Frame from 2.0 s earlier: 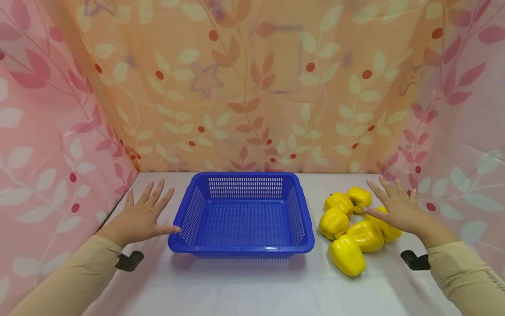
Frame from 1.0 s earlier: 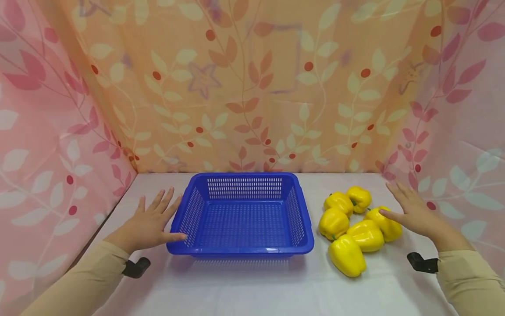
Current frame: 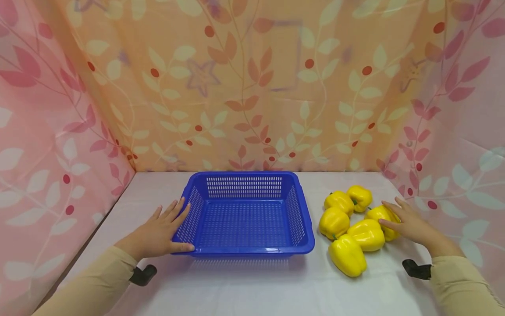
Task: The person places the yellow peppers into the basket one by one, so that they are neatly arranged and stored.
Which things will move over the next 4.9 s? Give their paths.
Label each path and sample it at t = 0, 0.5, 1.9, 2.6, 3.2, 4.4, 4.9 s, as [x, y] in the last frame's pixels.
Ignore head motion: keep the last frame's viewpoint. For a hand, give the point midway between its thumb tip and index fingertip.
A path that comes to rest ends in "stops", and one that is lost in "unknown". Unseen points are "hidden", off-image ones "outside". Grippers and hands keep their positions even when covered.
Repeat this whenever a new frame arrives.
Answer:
yellow bell pepper: [384, 222] [384, 222] [390, 223] [390, 225] [390, 221] [370, 196] [352, 189]
right hand: [382, 213] [380, 214] [390, 221] [384, 223] [390, 219] [374, 191] [356, 184]

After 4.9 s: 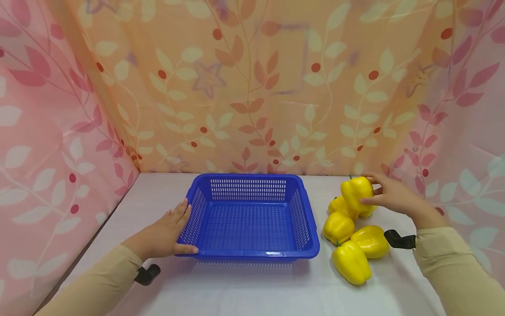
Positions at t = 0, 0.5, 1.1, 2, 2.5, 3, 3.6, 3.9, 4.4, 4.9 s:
yellow bell pepper: [357, 193] [337, 187] [311, 185] [276, 190] [261, 191] [246, 196] [229, 202] [226, 201] [224, 205] [226, 209]
right hand: [361, 188] [339, 181] [312, 179] [275, 187] [260, 187] [246, 191] [229, 198] [226, 197] [223, 201] [224, 206]

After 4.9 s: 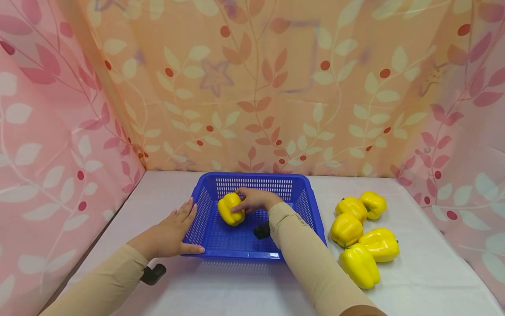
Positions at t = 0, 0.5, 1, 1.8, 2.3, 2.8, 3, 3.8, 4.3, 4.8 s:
right hand: [230, 205] [231, 203] [231, 203] [233, 200] [234, 193] [238, 187] [241, 184] [261, 178] [281, 173] [309, 181]

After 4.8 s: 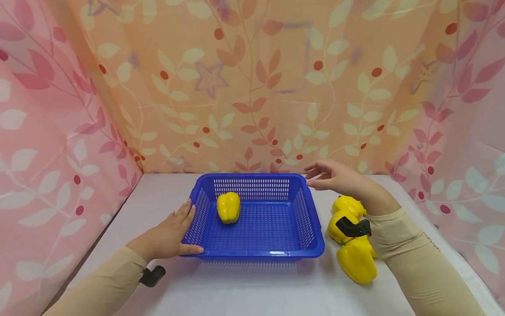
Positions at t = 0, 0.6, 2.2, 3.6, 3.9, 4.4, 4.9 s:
yellow bell pepper: [372, 248] [372, 248] [372, 248] [375, 239] [373, 238] stops
right hand: [305, 179] [347, 190] [382, 231] [382, 237] [382, 235] [379, 230] [379, 227]

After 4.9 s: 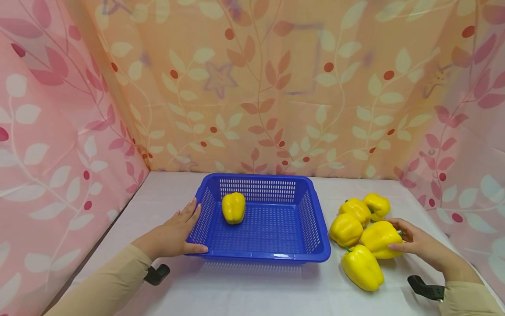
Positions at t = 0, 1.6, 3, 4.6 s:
yellow bell pepper: [382, 240] [383, 237] [384, 235] [328, 195]
right hand: [387, 234] [382, 233] [388, 230] [330, 187]

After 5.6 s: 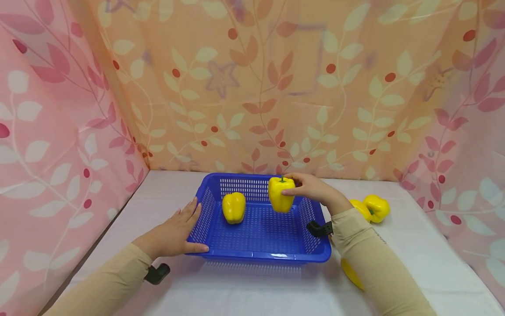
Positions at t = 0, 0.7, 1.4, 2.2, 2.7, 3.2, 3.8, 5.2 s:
yellow bell pepper: [282, 194] [263, 201] [258, 205] [256, 212] [256, 212] [256, 211] [255, 208] [255, 206]
right hand: [281, 186] [262, 194] [255, 198] [254, 207] [256, 208] [256, 207] [256, 204] [262, 190]

